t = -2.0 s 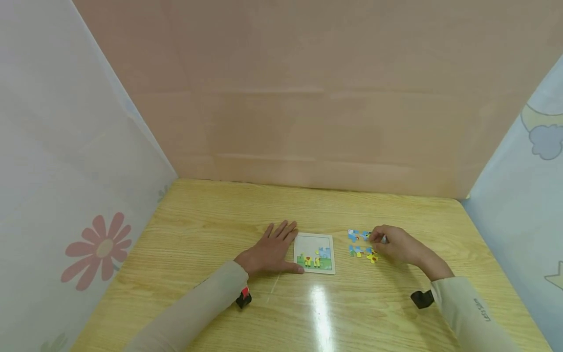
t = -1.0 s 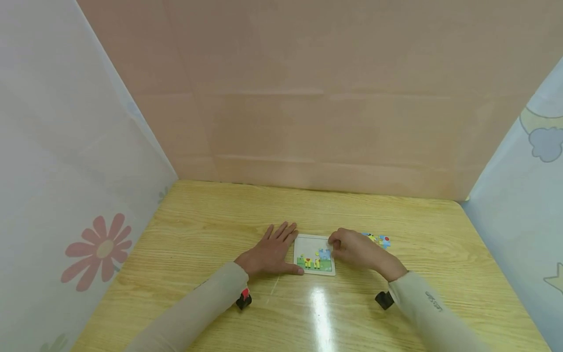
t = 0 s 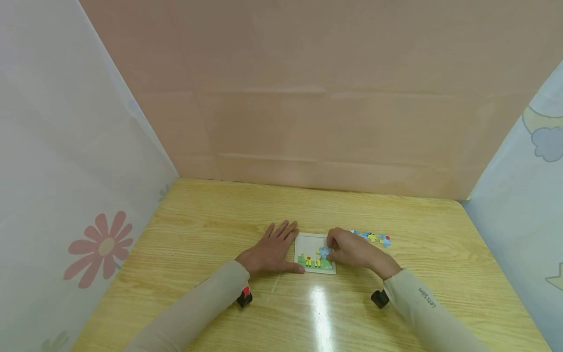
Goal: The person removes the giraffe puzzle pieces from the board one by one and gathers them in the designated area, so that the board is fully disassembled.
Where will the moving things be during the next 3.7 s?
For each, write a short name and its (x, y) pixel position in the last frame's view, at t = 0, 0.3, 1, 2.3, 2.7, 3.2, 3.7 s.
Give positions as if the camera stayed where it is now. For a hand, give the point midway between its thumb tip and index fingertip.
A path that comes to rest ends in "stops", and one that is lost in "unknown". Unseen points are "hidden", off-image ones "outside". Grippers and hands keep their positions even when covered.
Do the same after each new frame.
light blue sky puzzle piece: (325, 252) (326, 252) (327, 252) (378, 247) (388, 254) stops
right hand: (333, 257) (331, 257) (332, 257) (389, 249) (400, 256) (398, 257) (393, 256)

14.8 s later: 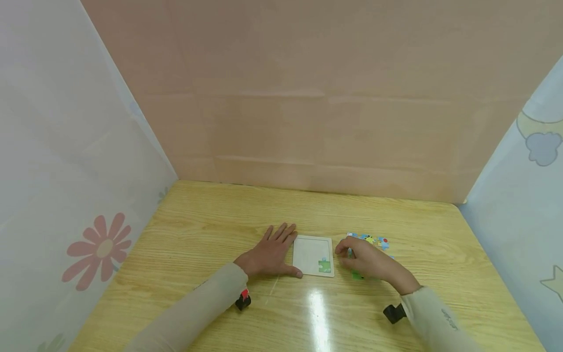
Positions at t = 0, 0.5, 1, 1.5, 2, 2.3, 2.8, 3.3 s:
green grass corner puzzle piece: (325, 266) (325, 266) (325, 265) (325, 265) (338, 262) (349, 261) (367, 262) (382, 263)
right hand: (343, 261) (329, 266) (327, 269) (330, 264) (345, 259) (357, 259) (373, 260) (390, 262)

